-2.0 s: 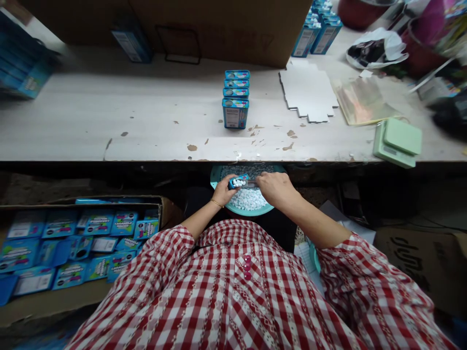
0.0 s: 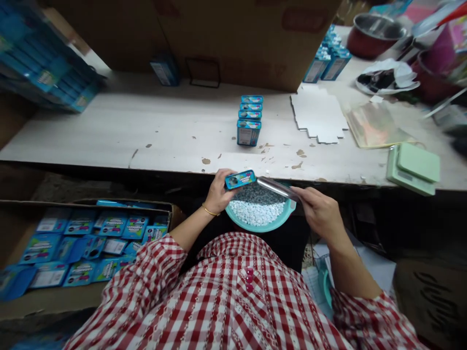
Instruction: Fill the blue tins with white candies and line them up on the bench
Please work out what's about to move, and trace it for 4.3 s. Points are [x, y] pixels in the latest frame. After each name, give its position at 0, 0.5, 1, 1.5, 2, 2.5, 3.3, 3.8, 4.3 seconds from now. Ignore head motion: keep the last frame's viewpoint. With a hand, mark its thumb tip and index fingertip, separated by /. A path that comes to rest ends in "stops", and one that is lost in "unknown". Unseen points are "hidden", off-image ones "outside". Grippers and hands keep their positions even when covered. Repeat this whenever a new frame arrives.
metal scoop: [276, 187] [276, 204] [262, 198] [257, 199] [275, 199] [255, 196] [263, 195] [273, 194] [258, 197]
blue candy tin: [240, 180] [243, 139] stops
blue candy tin: [155, 234] [155, 234] [157, 230] [145, 227] [214, 234] [214, 222] [249, 195] [243, 192] [243, 195]
left hand: [241, 185]/[237, 172] [226, 153]/[211, 137] [159, 233]/[144, 229] [146, 225]/[134, 224] [210, 250]/[221, 226] [210, 225]/[211, 213] [249, 199]/[249, 191] [245, 198]/[240, 189] [245, 195]/[238, 189]
right hand: [298, 196]/[287, 189] [290, 212]/[285, 208] [270, 205]/[272, 201] [265, 205]/[266, 201] [286, 204]/[281, 201] [257, 199]/[252, 196] [278, 197]/[269, 196] [289, 197]/[282, 197] [262, 199]/[257, 197]

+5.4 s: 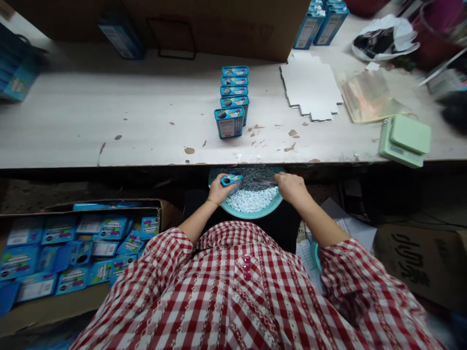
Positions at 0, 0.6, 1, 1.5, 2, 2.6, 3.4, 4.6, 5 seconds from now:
metal scoop: [265, 181] [253, 183] [254, 181] [252, 181] [250, 189] [253, 184] [261, 187] [247, 184] [248, 184]
blue candy tin: [231, 181] [222, 180] [236, 183] [235, 182] [237, 187] [234, 186] [234, 185] [238, 186] [242, 187]
left hand: [236, 185]/[229, 178] [228, 185]/[221, 176] [239, 188]/[237, 179] [239, 188]/[236, 178] [240, 185]/[234, 180] [238, 190]/[235, 180] [235, 192]/[234, 181] [240, 191]/[239, 181] [244, 192]/[241, 181]
right hand: [278, 181]/[274, 184] [263, 185]/[258, 184] [269, 181]/[261, 180] [269, 181]/[266, 184] [251, 189]/[248, 188] [267, 184]/[261, 184] [280, 189]/[272, 189] [258, 184]/[258, 187] [264, 185]/[262, 188]

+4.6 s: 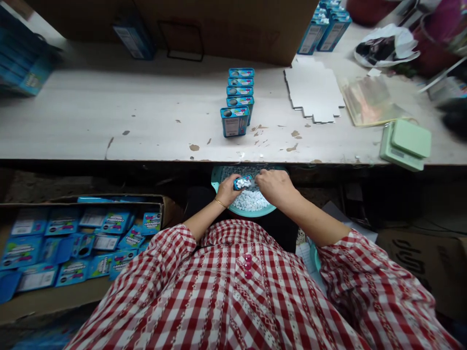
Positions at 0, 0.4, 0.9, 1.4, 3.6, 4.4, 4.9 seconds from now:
metal scoop: [250, 181] [251, 180] [280, 176] [278, 187] [252, 182] [258, 179] [263, 180]
blue candy tin: [240, 184] [244, 184] [245, 149] hidden [241, 123] stops
blue candy tin: [134, 236] [134, 236] hidden hidden [208, 207] [242, 182] [239, 180]
left hand: [242, 189]/[242, 179] [246, 190]/[244, 179] [248, 153]/[240, 139] unknown
right hand: [261, 181]/[260, 185] [267, 182]/[264, 185] [300, 182]/[291, 179] [293, 194]/[286, 192] [254, 184]/[249, 182] [271, 178]/[267, 181] [281, 179]/[276, 181]

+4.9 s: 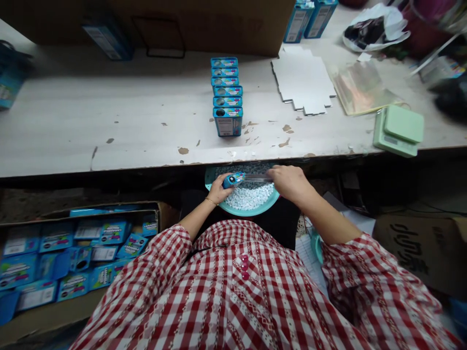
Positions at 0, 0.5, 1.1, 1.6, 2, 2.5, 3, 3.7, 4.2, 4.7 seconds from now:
metal scoop: [256, 178] [247, 185] [252, 177] [251, 175] [247, 183] [253, 177] [245, 176] [245, 185] [251, 178] [242, 180]
blue candy tin: [233, 180] [234, 184] [229, 178] [232, 179] [233, 184] [219, 177] [232, 179] [232, 184] [222, 179] [233, 182]
left hand: [234, 187]/[232, 175] [237, 185]/[232, 179] [232, 185]/[231, 173] [234, 185]/[233, 174] [236, 184]/[230, 179] [224, 184]/[217, 173] [232, 186]/[234, 174] [235, 183]/[231, 180] [225, 185]/[220, 174] [232, 188]/[233, 176]
right hand: [274, 176]/[270, 179] [251, 186]/[245, 184] [269, 178]/[259, 177] [268, 173]/[265, 176] [251, 186]/[246, 187] [266, 180]/[260, 179] [261, 174]/[255, 176] [253, 187]/[248, 186] [264, 181]/[259, 180] [255, 179]/[254, 183]

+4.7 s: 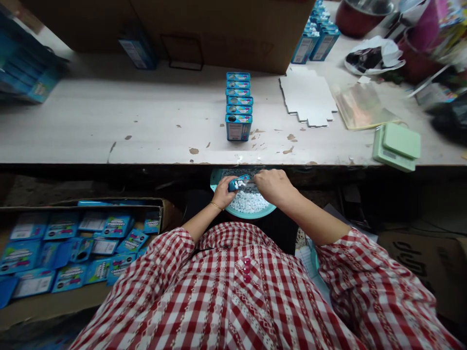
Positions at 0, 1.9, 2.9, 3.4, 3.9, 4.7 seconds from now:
metal scoop: [247, 181] [255, 187] [247, 187] [251, 181] [251, 180] [250, 189]
blue candy tin: [238, 184] [240, 136] stops
blue candy tin: [152, 224] [133, 222] [221, 212] [223, 188] [240, 183] [239, 188]
left hand: [236, 190]/[238, 179] [134, 218]/[128, 214] [223, 229]/[225, 200] [228, 194]/[225, 183] [239, 191]/[243, 177] [241, 186]/[238, 181]
right hand: [260, 181]/[258, 185] [261, 194]/[263, 192] [254, 192]/[250, 190] [263, 185]/[258, 184] [264, 178]/[261, 181] [255, 188]/[250, 186]

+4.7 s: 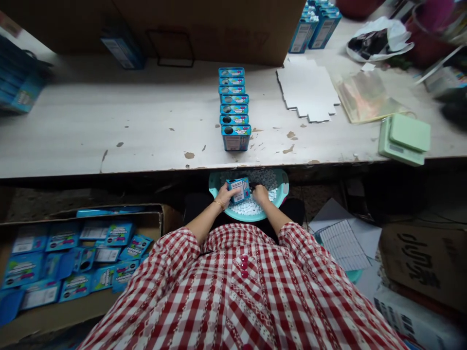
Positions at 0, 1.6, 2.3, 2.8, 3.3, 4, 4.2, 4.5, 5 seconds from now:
metal scoop: [251, 190] [250, 188] [255, 183] [256, 181] [252, 189] [251, 182] [248, 181] [265, 185] [243, 188]
blue candy tin: [239, 190] [238, 186] [234, 187] [236, 185] [236, 186] [237, 187] [239, 185] [233, 186] [217, 182]
right hand: [256, 189]/[250, 186] [254, 192]/[249, 189] [272, 185]/[263, 183] [272, 182]/[269, 185] [254, 192]/[248, 189] [268, 184]/[262, 187] [260, 182]/[259, 185] [277, 186]/[272, 188] [254, 189]/[249, 188]

